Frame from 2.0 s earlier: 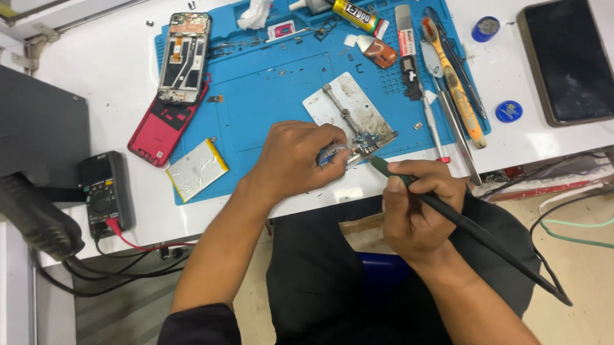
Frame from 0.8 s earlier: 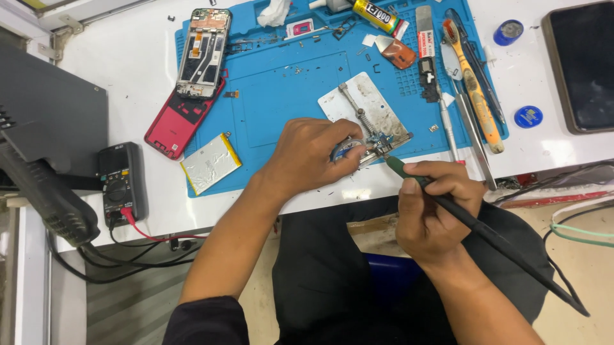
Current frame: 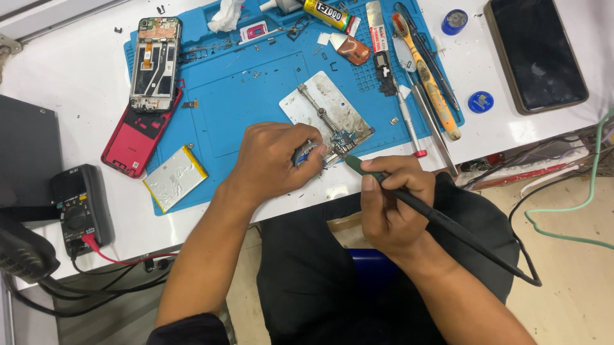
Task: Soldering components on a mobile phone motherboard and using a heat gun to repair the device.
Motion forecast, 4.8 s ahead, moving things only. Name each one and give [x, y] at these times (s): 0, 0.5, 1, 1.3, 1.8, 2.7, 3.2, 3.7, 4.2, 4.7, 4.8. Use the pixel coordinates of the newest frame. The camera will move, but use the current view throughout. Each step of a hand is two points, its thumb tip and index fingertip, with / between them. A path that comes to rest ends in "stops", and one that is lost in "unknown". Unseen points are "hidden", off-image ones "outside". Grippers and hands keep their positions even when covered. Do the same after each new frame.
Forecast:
right hand: [370, 174]/[385, 184] [374, 171]/[389, 182] [371, 175]/[386, 184] [372, 178]/[387, 187] [377, 173]/[392, 183] [372, 170]/[385, 181] [375, 171]/[387, 182] [374, 171]/[389, 181] [380, 169]/[395, 177] stops

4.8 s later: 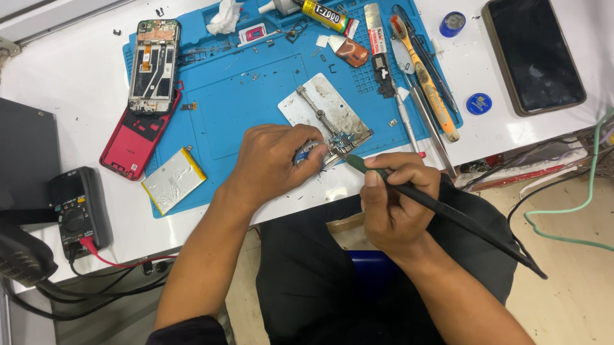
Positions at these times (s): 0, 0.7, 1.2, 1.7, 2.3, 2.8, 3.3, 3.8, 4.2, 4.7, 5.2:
black soldering iron with green grip: [417, 196] [419, 195] [438, 197] [475, 196] [423, 193] [421, 195] [421, 199] [423, 201] stops
small solder wire spool: [306, 151] [307, 152] [299, 150] [289, 141] [280, 140] stops
left hand: [325, 142]/[322, 140] [325, 144]/[320, 140] [319, 139]/[316, 139] [299, 129]/[300, 129] [293, 124]/[295, 128] stops
right hand: [377, 169]/[392, 177] [383, 170]/[397, 178] [395, 172]/[411, 182] [436, 173]/[457, 178] [384, 171]/[398, 180] [382, 169]/[393, 178] [379, 171]/[390, 180] [379, 174]/[392, 183] stops

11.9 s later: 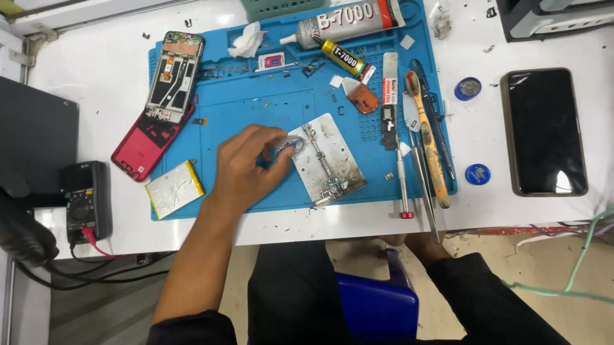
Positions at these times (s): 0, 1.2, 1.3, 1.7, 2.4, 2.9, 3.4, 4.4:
small solder wire spool: [289, 146] [230, 54] [228, 59] [219, 62] stops
tiny metal charging port connector: [389, 176] [389, 176] [389, 176] [389, 176] [389, 176] hidden hidden [352, 196]
left hand: [294, 145]/[288, 132] [225, 62]/[221, 61] [223, 67]/[218, 66] [135, 146]/[122, 114] [264, 183]/[268, 170] [384, 184]/[383, 179] [373, 182]/[368, 181] [342, 196]/[352, 194]
right hand: [461, 310]/[484, 309] [415, 226]/[449, 207] [408, 232]/[440, 204] [423, 229]/[441, 208] [418, 234]/[455, 214] [436, 210]/[450, 210] [380, 209]/[396, 195] [348, 202]/[353, 201]

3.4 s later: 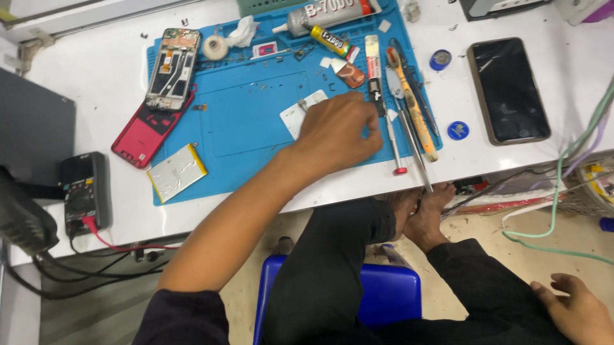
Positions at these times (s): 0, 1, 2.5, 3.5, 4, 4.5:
tiny metal charging port connector: hidden [359, 138] hidden hidden hidden [325, 157]
left hand: [373, 130]/[368, 133] [350, 134]/[357, 137] [316, 120]/[300, 124] [316, 164]/[310, 162] [318, 166]/[315, 162] [315, 163]/[315, 162]
right hand: [379, 171]/[391, 157] [355, 142]/[358, 144] [348, 167]/[335, 156] [350, 166]/[332, 157] [349, 178]/[331, 158] [332, 161]/[332, 154]

